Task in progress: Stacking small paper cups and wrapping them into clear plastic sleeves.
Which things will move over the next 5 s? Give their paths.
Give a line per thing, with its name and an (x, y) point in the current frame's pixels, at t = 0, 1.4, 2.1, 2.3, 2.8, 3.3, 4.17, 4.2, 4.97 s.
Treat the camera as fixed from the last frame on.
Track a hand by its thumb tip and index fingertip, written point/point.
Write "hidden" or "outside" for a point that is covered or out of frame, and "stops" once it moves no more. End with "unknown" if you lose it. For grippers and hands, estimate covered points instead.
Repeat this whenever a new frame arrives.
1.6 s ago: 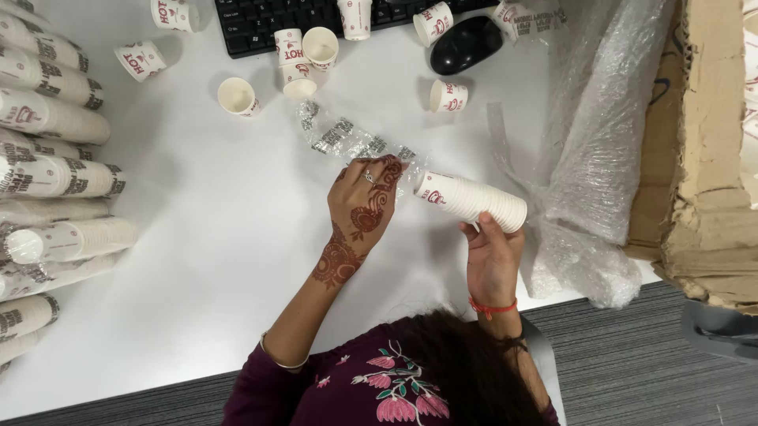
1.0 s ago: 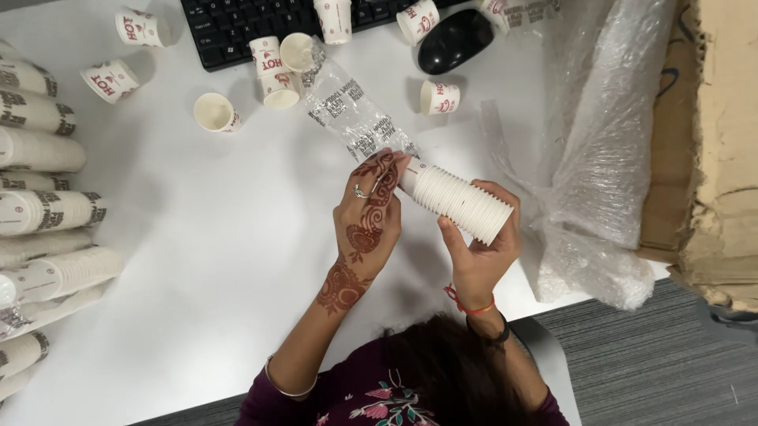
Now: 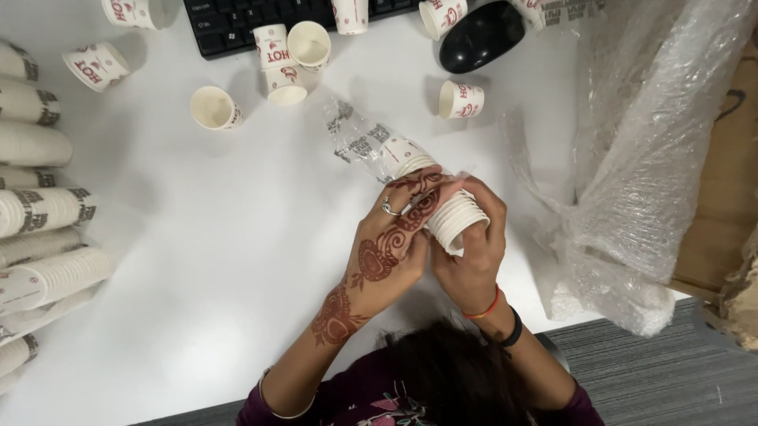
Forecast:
long stack of paper cups: (436, 199) (426, 253) (426, 248) (428, 244) (341, 227) (197, 229) (52, 203) (52, 203) hidden
clear printed plastic sleeve: (373, 148) (428, 258) (429, 247) (428, 241) (341, 227) (197, 229) (52, 203) (52, 203) hidden
small paper cup: (349, 15) (349, 15) (349, 15) (349, 15) (349, 15) (349, 15) (349, 15) (349, 15) (332, 28)
left hand: (415, 230)/(457, 179) (433, 254)/(425, 222) (448, 259)/(430, 236) (436, 258)/(426, 237) (316, 219)/(311, 212) (175, 249)/(171, 237) (202, 208)/(205, 205) (203, 204)/(207, 201) (191, 85)/(134, 83)
right hand: (429, 221)/(455, 205) (443, 246)/(440, 243) (457, 257)/(439, 241) (442, 253)/(438, 249) (358, 254)/(384, 177) (197, 247)/(183, 206) (210, 116)/(185, 104) (216, 107)/(192, 93) (415, 28)/(406, 11)

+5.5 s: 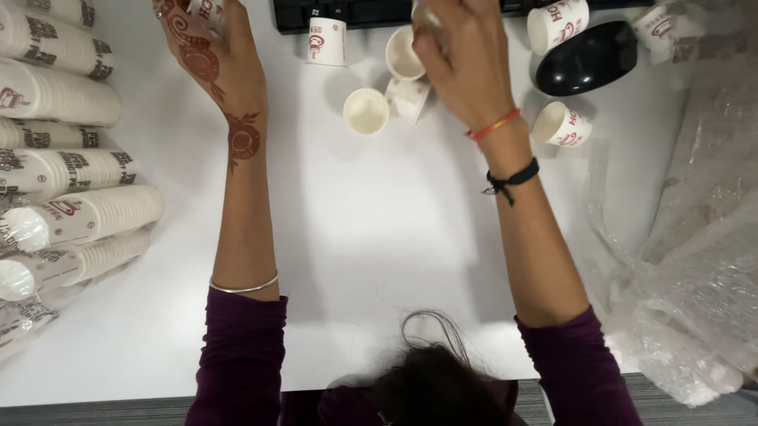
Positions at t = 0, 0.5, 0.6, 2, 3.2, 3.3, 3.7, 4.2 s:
small paper cup: (207, 12) outside outside (446, 125) stops
small paper cup: hidden (243, 24) (243, 24) (432, 136) (431, 159) stops
small paper cup: (324, 41) (324, 41) (324, 41) (477, 113) stops
small paper cup: (406, 52) (406, 52) (406, 52) (406, 52) (406, 52) (406, 52) (406, 52) (522, 202)
small paper cup: (426, 14) (366, 224) (347, 248) (347, 248) hidden hidden hidden hidden
small paper cup: (557, 25) (557, 25) (557, 25) (540, 114) (527, 88) stops
short stack of paper cups: hidden hidden hidden hidden (530, 231) (511, 236) (484, 269) (471, 245)
left hand: outside outside outside (464, 120)/(462, 96) (495, 257)/(505, 227) (482, 268)/(493, 240) (509, 321)/(500, 239) (483, 275)/(479, 248)
right hand: (425, 33)/(422, 23) (563, 85)/(582, 46) (530, 91)/(561, 42) (579, 132)/(571, 119) (533, 251)/(566, 247) (511, 254)/(540, 245) (502, 286)/(528, 266) (500, 202)/(533, 169)

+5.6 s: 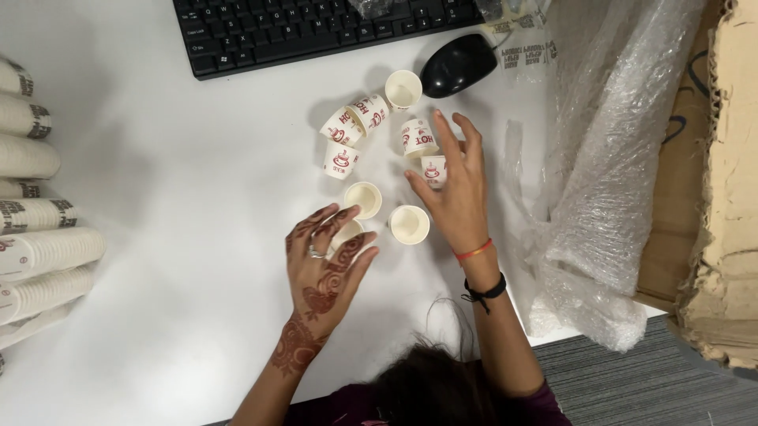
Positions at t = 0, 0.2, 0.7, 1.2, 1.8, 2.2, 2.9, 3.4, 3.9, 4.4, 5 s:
small paper cup: (346, 235) (346, 235) (346, 235) (346, 235) (346, 235) (346, 235) (349, 237) (387, 235) (405, 222) (408, 215) (438, 197)
small paper cup: (409, 225) (409, 225) (409, 225) (409, 225) (409, 225) (409, 225) (402, 215) (410, 223) (408, 228) (410, 222) (440, 207)
small paper cup: hidden hidden hidden (347, 269) (383, 286) (425, 223) (404, 211) hidden hidden hidden hidden
small paper cup: (435, 170) (422, 168) (443, 253) (455, 258) hidden hidden hidden hidden hidden hidden hidden
small paper cup: (417, 136) (416, 137) (419, 227) (405, 227) hidden hidden hidden hidden hidden hidden hidden
short stack of paper cups: (409, 225) (409, 225) (409, 225) (409, 225) (409, 225) (407, 220) (404, 212) (411, 220) (405, 222) (409, 217) (439, 202)
left hand: (378, 251)/(373, 235) (360, 267)/(353, 251) (376, 262)/(360, 235) (373, 299)/(347, 267) (399, 309)/(375, 272) (432, 248)/(415, 216) (368, 260)/(356, 234) (389, 255)/(382, 237) (405, 246)/(398, 231) (413, 240)/(404, 230) (383, 217)/(373, 198)
right hand: (410, 172)/(439, 112) (405, 168)/(408, 127) (436, 253)/(424, 215) (442, 230)/(439, 205) (416, 268)/(420, 230) (459, 242)/(460, 229) (392, 234)/(421, 187) (385, 236)/(430, 179) (385, 235)/(426, 180) (390, 227)/(418, 175) (410, 216)/(429, 168)

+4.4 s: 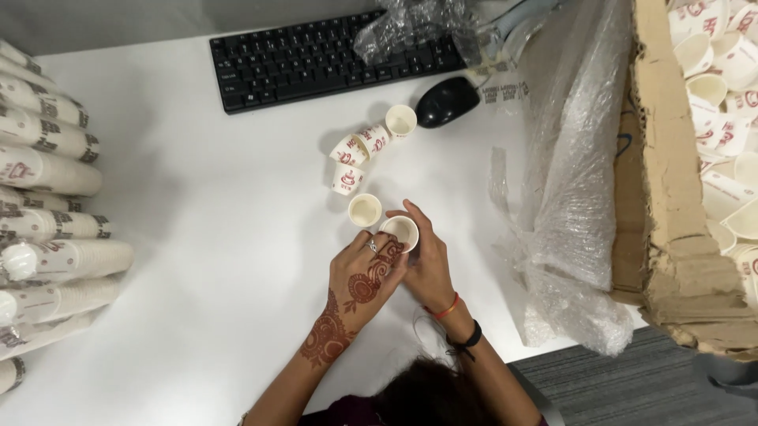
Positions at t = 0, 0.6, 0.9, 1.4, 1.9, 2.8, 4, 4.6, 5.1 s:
small paper cup: (348, 150) (348, 150) (348, 150) (348, 150) (348, 150) (348, 150) (330, 149) (416, 216) hidden
small paper cup: (346, 179) (346, 179) (346, 179) (346, 179) (346, 179) (348, 197) (344, 172) (414, 233) hidden
small paper cup: (399, 233) (426, 221) (427, 220) (412, 231) hidden hidden hidden hidden hidden
small paper cup: (365, 209) (368, 218) (364, 219) (360, 218) (407, 208) (414, 222) hidden hidden hidden
small paper cup: (400, 235) (426, 225) (426, 223) (421, 233) stops
small paper cup: (400, 120) (400, 120) (400, 120) (400, 120) (400, 120) (390, 118) (400, 213) hidden hidden
short stack of paper cups: (400, 234) (426, 222) (426, 221) (415, 223) stops
left hand: (405, 256)/(396, 247) (378, 236)/(369, 219) (368, 240)/(362, 224) (367, 240)/(355, 220) (401, 230)/(386, 202) (361, 205)/(347, 171) (361, 182)/(331, 139) (429, 237)/(432, 198) (448, 238)/(453, 214)
right hand: (385, 249)/(407, 200) (404, 240)/(418, 196) (402, 237)/(416, 198) (408, 262)/(416, 195) (371, 152)/(353, 115) (394, 170)/(383, 122) (411, 237)/(407, 222) (434, 243)/(426, 218) (468, 248)/(482, 221)

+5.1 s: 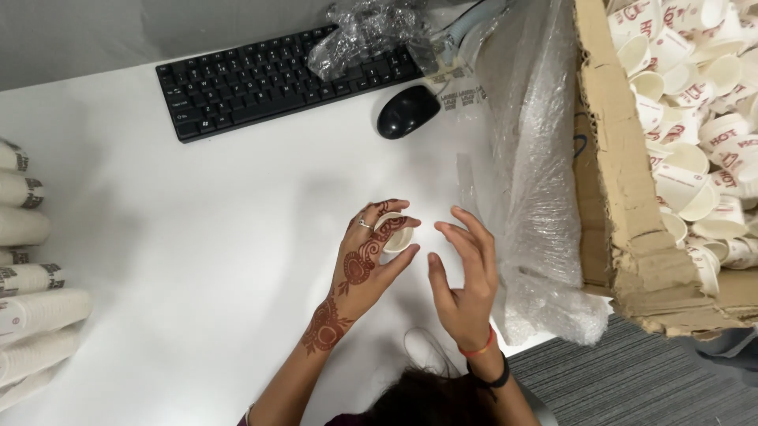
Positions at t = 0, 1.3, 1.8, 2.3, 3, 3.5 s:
bunch of paper cups: hidden (682, 150) (750, 141) (624, 35) (327, 189) (325, 172)
right hand: (435, 254)/(440, 226) (669, 180)/(665, 159) outside (702, 33)/(665, 8) (439, 272)/(469, 228) (406, 206)/(413, 159)

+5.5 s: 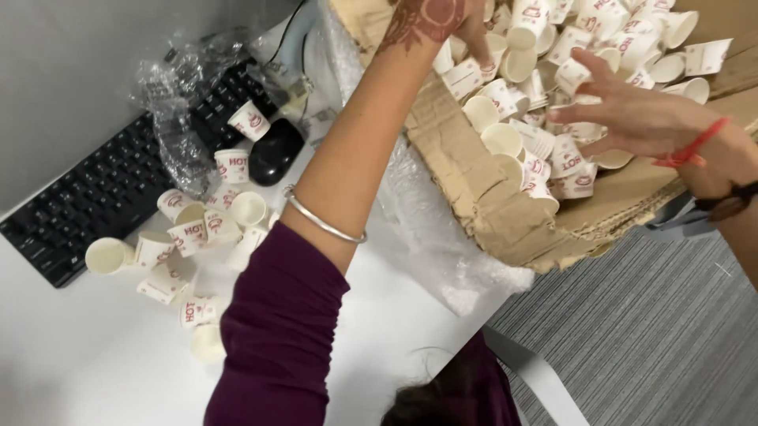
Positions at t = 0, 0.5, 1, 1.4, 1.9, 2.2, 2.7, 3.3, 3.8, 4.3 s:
bunch of paper cups: (521, 59) (491, 27) outside (174, 218) (184, 258) (180, 266) (168, 291) stops
few nested paper cups: hidden hidden hidden hidden hidden (220, 295) (243, 303) (187, 373) (247, 343) (262, 321)
right hand: (545, 120)/(576, 59) (475, 95)/(494, 42) (479, 67)/outside (241, 275)/(201, 161) (249, 282)/(229, 199) (263, 277)/(262, 205) (326, 288)/(323, 270) (332, 288)/(333, 273) (333, 288)/(332, 274) (281, 316)/(277, 305)

